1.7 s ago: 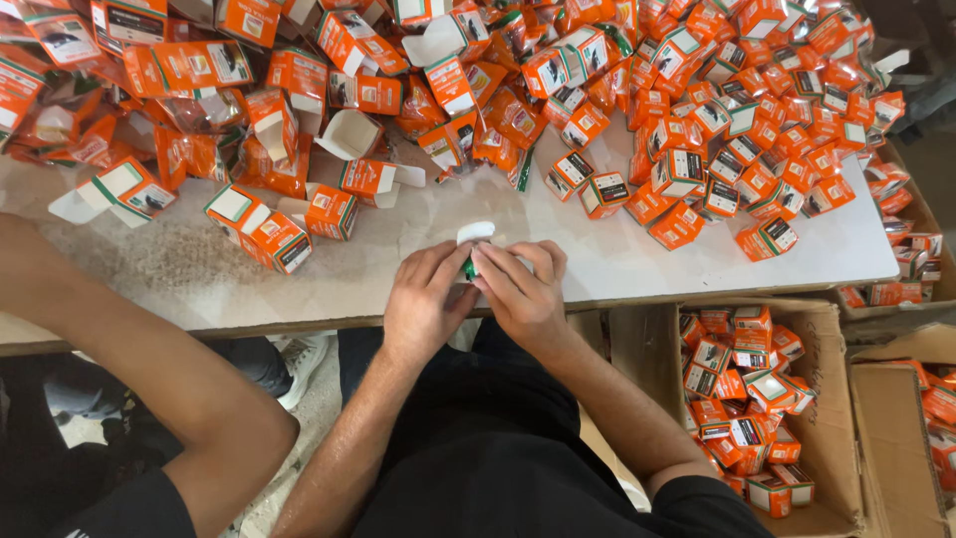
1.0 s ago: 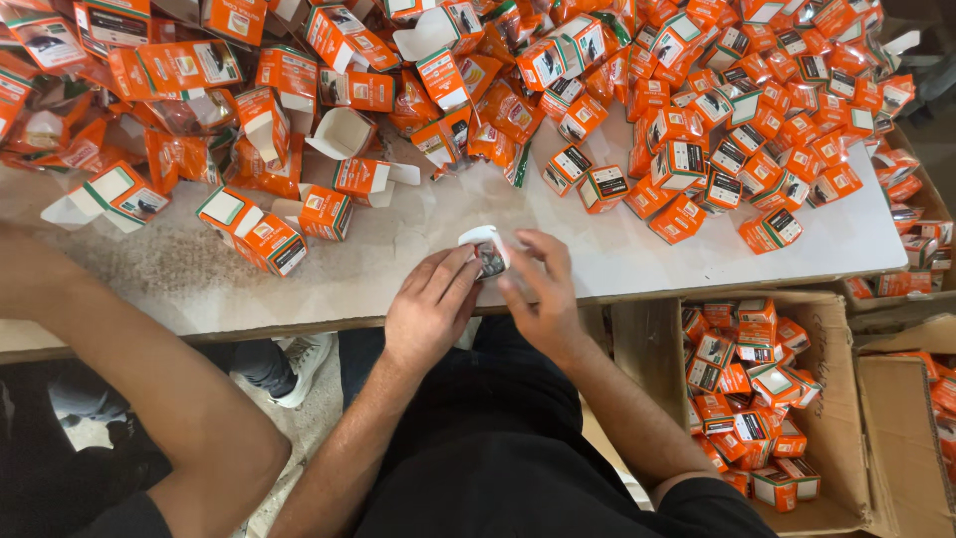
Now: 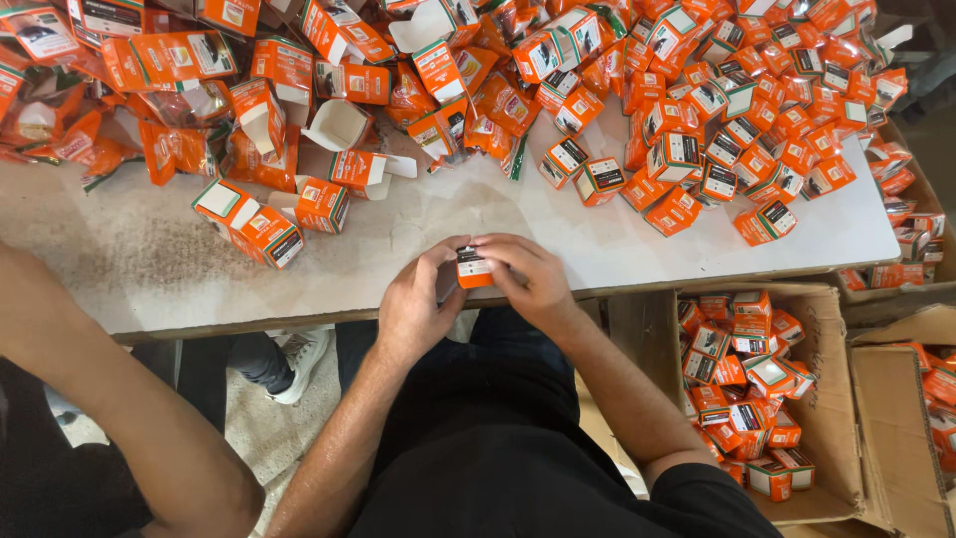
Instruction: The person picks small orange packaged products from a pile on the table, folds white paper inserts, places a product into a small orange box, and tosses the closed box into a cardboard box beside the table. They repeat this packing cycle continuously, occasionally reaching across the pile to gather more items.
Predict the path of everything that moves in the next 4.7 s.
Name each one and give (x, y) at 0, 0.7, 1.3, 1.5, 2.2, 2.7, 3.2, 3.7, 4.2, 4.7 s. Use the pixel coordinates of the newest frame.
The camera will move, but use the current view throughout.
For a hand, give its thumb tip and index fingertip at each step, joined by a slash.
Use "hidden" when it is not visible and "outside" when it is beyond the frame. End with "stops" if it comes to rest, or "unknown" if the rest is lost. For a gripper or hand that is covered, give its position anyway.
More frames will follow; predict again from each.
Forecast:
small orange box: (474, 267) (475, 264) (547, 214) (557, 208) (602, 180) stops
small orange box: (358, 170) (358, 170) (358, 170) (358, 170) (418, 218) (458, 251) (471, 265) (462, 246) (464, 249) (467, 252)
orange plastic product packet: (493, 140) (493, 140) (493, 140) (493, 140) (521, 247) (545, 241) (491, 248) (528, 249) (534, 246) (475, 244)
open orange box with white flaps: (339, 126) (339, 126) (339, 126) (339, 126) (331, 122) (354, 159) stops
left hand: (461, 288)/(446, 253) (470, 286)/(451, 251) (426, 266)/(423, 237) (400, 221)/(393, 196) (362, 189)/(363, 127) (460, 282)/(447, 245) (439, 286)/(448, 268) (463, 276)/(451, 232) (463, 279)/(452, 224) (461, 285)/(458, 226)
right hand: (484, 268)/(477, 243) (483, 276)/(475, 255) (545, 248)/(536, 225) (575, 189)/(583, 160) (499, 282)/(506, 244) (537, 241)/(539, 239) (493, 243)/(480, 230) (534, 229)/(516, 226) (522, 261)/(527, 240) (493, 262)/(477, 238)

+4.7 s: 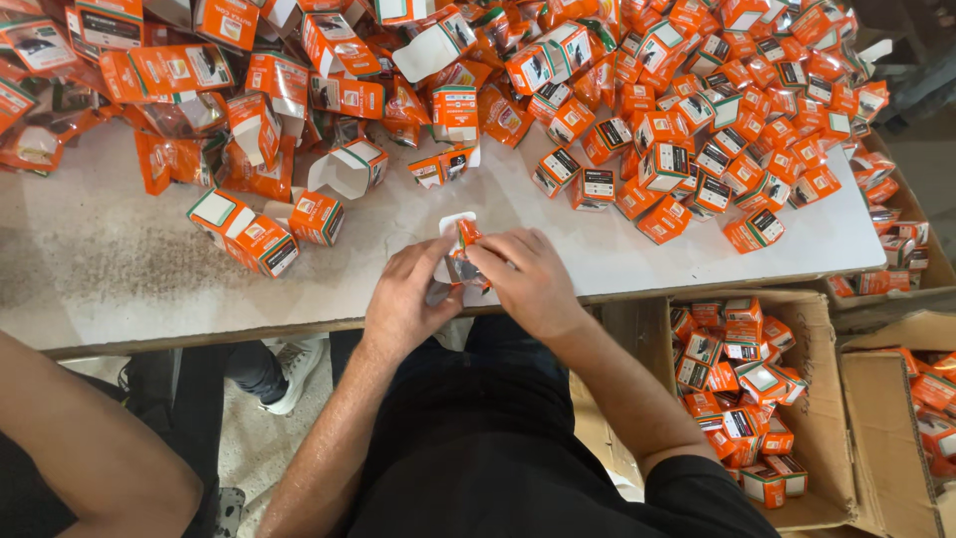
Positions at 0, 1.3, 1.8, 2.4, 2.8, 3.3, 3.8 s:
orange plastic product packet: (469, 251) (457, 274) (475, 266) hidden hidden hidden hidden
left hand: (455, 292)/(452, 234) (457, 302)/(449, 264) (467, 294)/(467, 272) (468, 292)/(446, 276) (466, 296)/(443, 264) (464, 298)/(461, 281) (464, 296)/(466, 277)
right hand: (487, 269)/(471, 246) (475, 288)/(461, 260) (475, 282)/(489, 246) (477, 299)/(468, 267) (475, 292)/(468, 264) (475, 295)/(466, 271) (490, 292)/(484, 274)

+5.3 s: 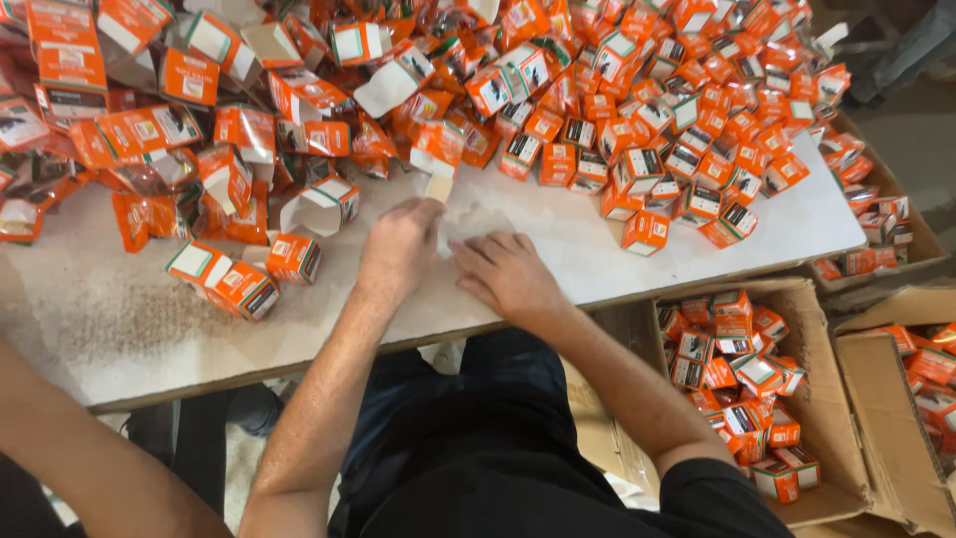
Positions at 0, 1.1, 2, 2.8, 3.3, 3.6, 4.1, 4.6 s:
small orange box: (436, 151) (437, 289) (434, 279) (429, 279) (434, 277) (450, 287) (446, 279) (441, 284)
orange plastic product packet: hidden hidden (489, 284) (483, 285) (434, 283) (454, 297) (449, 276) (444, 290)
left hand: (437, 214)/(445, 202) (425, 291)/(419, 281) (437, 311)/(423, 256) (440, 310)/(418, 251) (441, 313)/(434, 256) (456, 320)/(446, 272) (446, 314)/(441, 288) (446, 317)/(436, 294)
right hand: (458, 292)/(452, 250) (457, 282)/(451, 265) (480, 298)/(503, 271) (489, 300)/(494, 278) (470, 308)/(438, 291) (461, 286)/(453, 272) (457, 299)/(448, 275) (459, 303)/(451, 283)

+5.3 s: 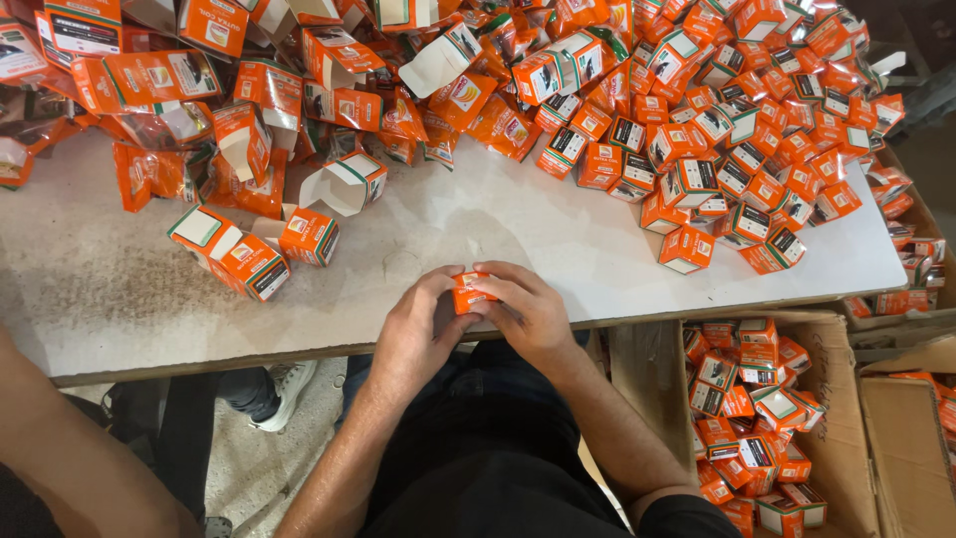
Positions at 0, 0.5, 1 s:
left hand: (476, 317)/(451, 279) (471, 322)/(469, 303) (448, 161)/(455, 139)
right hand: (476, 304)/(474, 280) (474, 314)/(472, 291) (573, 229)/(583, 197)

